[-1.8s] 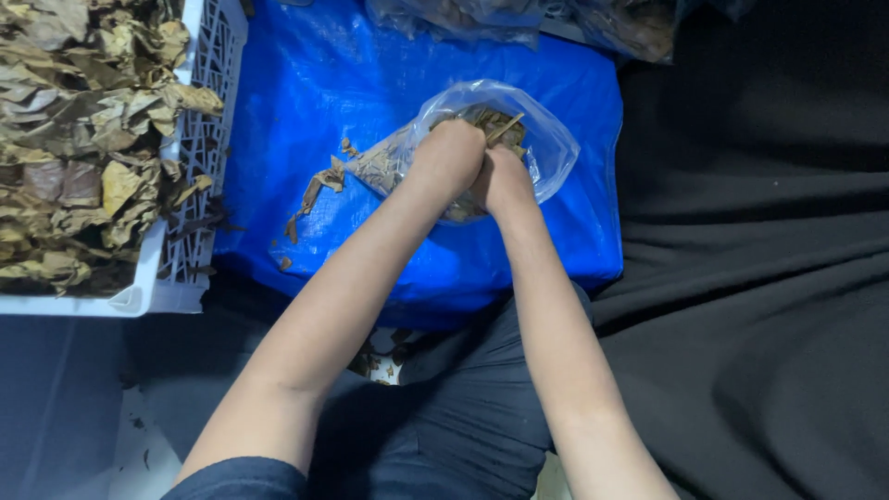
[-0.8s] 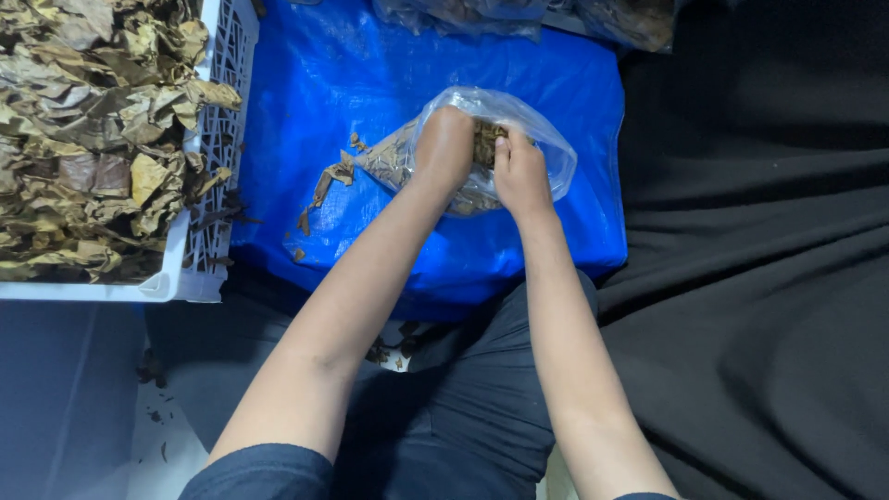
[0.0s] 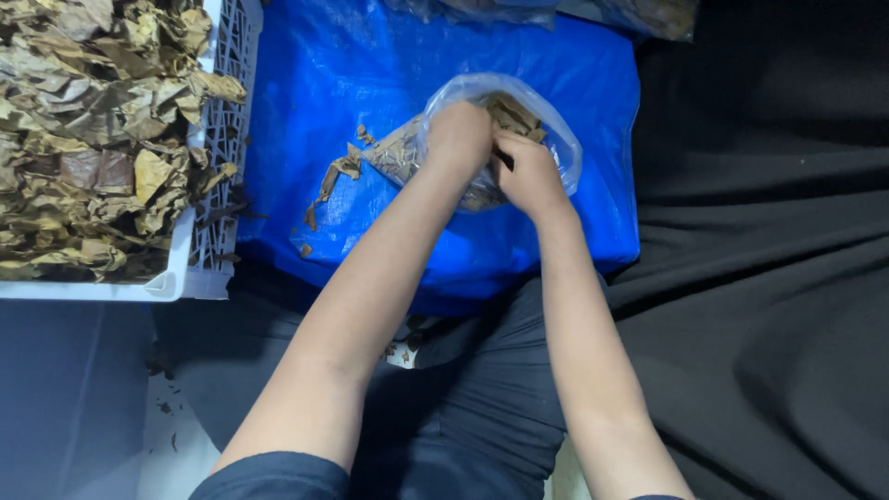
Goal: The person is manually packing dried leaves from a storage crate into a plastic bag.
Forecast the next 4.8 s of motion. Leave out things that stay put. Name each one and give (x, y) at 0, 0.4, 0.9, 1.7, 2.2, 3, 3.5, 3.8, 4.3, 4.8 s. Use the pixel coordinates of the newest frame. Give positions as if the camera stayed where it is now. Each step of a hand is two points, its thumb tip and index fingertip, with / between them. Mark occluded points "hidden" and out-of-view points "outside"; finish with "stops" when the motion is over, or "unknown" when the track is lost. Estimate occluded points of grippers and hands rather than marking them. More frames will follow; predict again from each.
long dried leaf scrap: (336, 172) (336, 172) (343, 172) (354, 171) (366, 178) hidden hidden hidden hidden hidden
left hand: (475, 130)/(472, 134) (486, 150)/(478, 154) (347, 168)/(363, 160) (353, 193)/(353, 183) (353, 187)/(359, 185) (490, 120)/(496, 120) (471, 147)/(477, 146) (476, 137)/(476, 140) (479, 111)/(473, 119) (463, 119)/(466, 129)
right hand: (488, 155)/(481, 143) (488, 162)/(484, 151) (487, 159)/(478, 138) (487, 159)/(479, 140) (491, 158)/(482, 139) (495, 155)/(489, 152) (496, 158)/(490, 158) (496, 157)/(491, 160) (499, 168)/(492, 162) (491, 147)/(481, 139)

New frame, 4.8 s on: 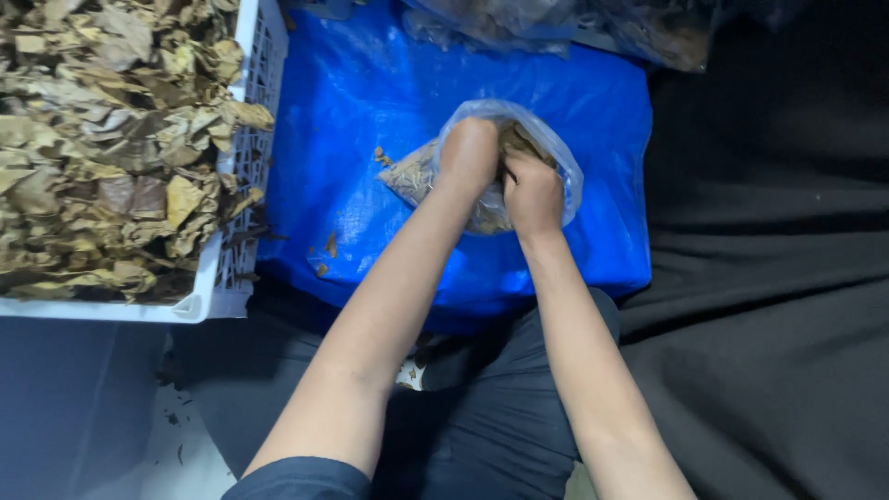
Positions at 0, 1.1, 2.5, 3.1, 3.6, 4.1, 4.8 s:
clear plastic bag of dried leaves: (493, 167) (484, 178) (490, 175) (498, 170) (508, 164) stops
handful of dried leaves: hidden hidden outside (340, 42) (525, 108) (532, 141) hidden
left hand: (479, 138)/(482, 147) outside outside outside (493, 123)/(507, 116) (506, 145)/(512, 147) (501, 181)/(496, 186)
right hand: (507, 167)/(497, 159) (496, 188)/(493, 169) (499, 183)/(499, 167) (506, 179)/(506, 161) (510, 181)/(505, 166) (535, 197)/(531, 203) (522, 179)/(522, 177)

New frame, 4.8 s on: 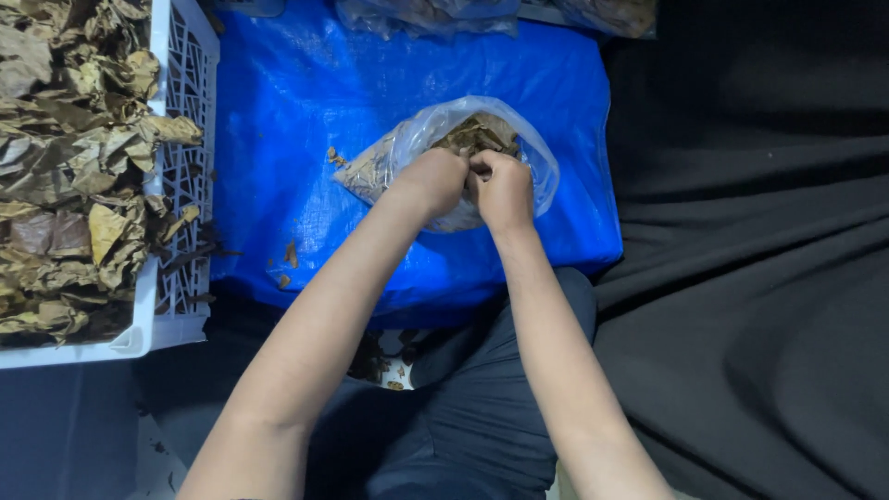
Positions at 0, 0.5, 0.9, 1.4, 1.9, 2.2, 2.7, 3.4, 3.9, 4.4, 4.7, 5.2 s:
clear plastic bag of dried leaves: (458, 162) (454, 169) (449, 168) (442, 177) (446, 184) (450, 189) (449, 184) stops
left hand: (450, 176)/(447, 182) (443, 152)/(442, 158) (439, 142)/(438, 149) (436, 151)/(434, 157) (428, 169)/(426, 167) (452, 171)/(434, 150) outside outside (35, 31)/(51, 17) (23, 36)/(41, 9) outside outside
right hand: (470, 172)/(469, 170) (461, 177)/(462, 165) (473, 174)/(459, 152) (464, 184)/(448, 183) (461, 190)/(451, 187) (457, 177)/(447, 191) (446, 197)/(454, 197) (444, 195)/(450, 196) stops

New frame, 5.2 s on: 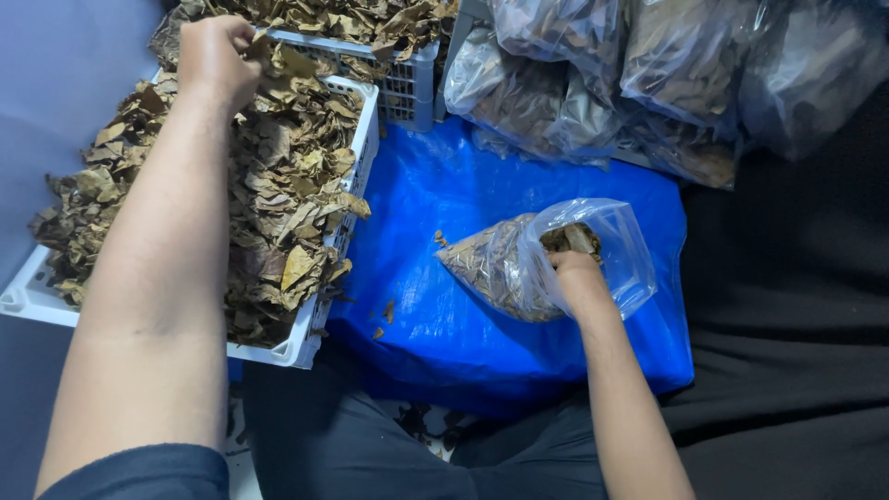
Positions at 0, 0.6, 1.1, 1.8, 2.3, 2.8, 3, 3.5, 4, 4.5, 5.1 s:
clear plastic bag of dried leaves: (546, 260) (546, 263) (547, 263) (547, 251) (558, 244) (537, 256) (534, 252) (535, 260) (529, 265) (536, 253) (529, 253)
handful of dried leaves: (272, 58) (277, 77) (282, 73) (544, 114) hidden hidden hidden hidden hidden hidden hidden
left hand: (250, 64)/(258, 47) (250, 85)/(258, 70) (251, 69)/(264, 56) (505, 133)/(519, 123) (607, 229)/(606, 236) (537, 222)/(536, 230) (534, 226)/(532, 229) (534, 229)/(532, 230) (541, 242)/(534, 240) (516, 202)/(508, 196) (392, 127)/(396, 119)
right hand: (542, 275)/(545, 268) (547, 277)/(544, 269) (546, 278)/(546, 269) (540, 264)/(536, 258) (546, 271)/(551, 277) (553, 261)/(554, 244) (546, 261)/(544, 249) (548, 242)/(549, 236) (540, 263)/(544, 254) (526, 261)/(526, 252) (533, 265)/(532, 254)

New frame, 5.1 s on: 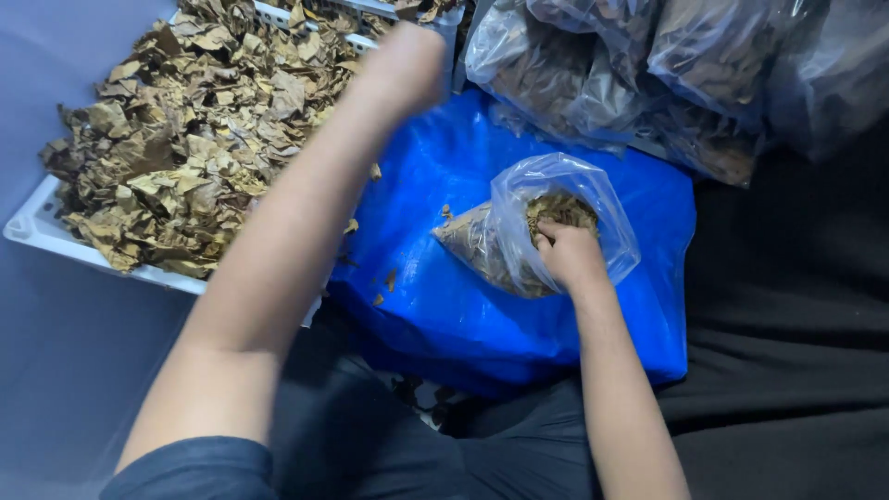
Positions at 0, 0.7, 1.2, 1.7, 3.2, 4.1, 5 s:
handful of dried leaves: hidden hidden (313, 46) (311, 77) (611, 167) (563, 198) hidden
left hand: (416, 84)/(420, 77) (310, 85)/(305, 85) (293, 51)/(311, 44) (286, 93)/(309, 70) (580, 158)/(577, 162) (536, 191)/(537, 190) (544, 190)/(541, 194)
right hand: (542, 239)/(541, 229) (542, 239)/(542, 229) (542, 239)/(543, 228) (541, 239)/(542, 226) (550, 234)/(550, 233) (551, 251)/(554, 247) (547, 212)/(565, 192)

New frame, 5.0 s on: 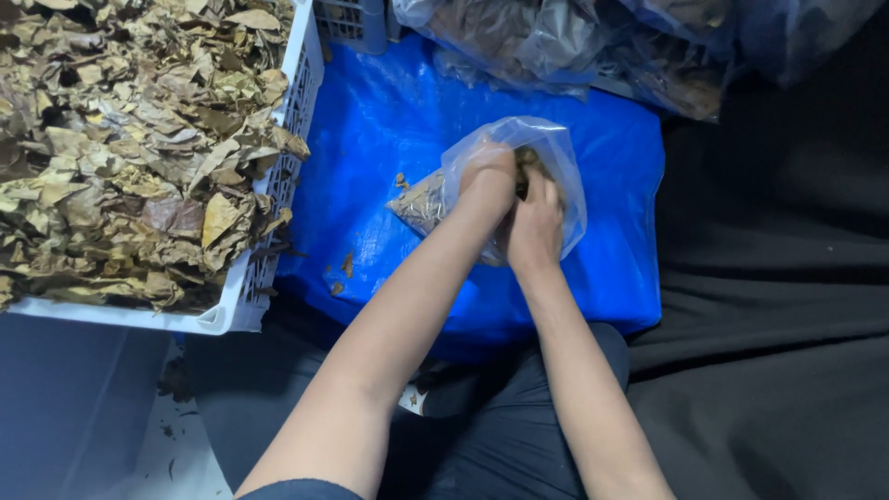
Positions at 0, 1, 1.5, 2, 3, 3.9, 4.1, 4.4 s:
clear plastic bag of dried leaves: (497, 192) (501, 198) (495, 217) stops
left hand: (502, 159)/(500, 164) (501, 172)/(502, 173) (465, 207)/(465, 205) (107, 64)/(83, 43) (48, 77)/(49, 55) (75, 77)/(107, 59) (70, 60)/(107, 50) (97, 63)/(108, 65)
right hand: (503, 188)/(521, 163) (487, 225)/(490, 216) (502, 227)/(491, 203) stops

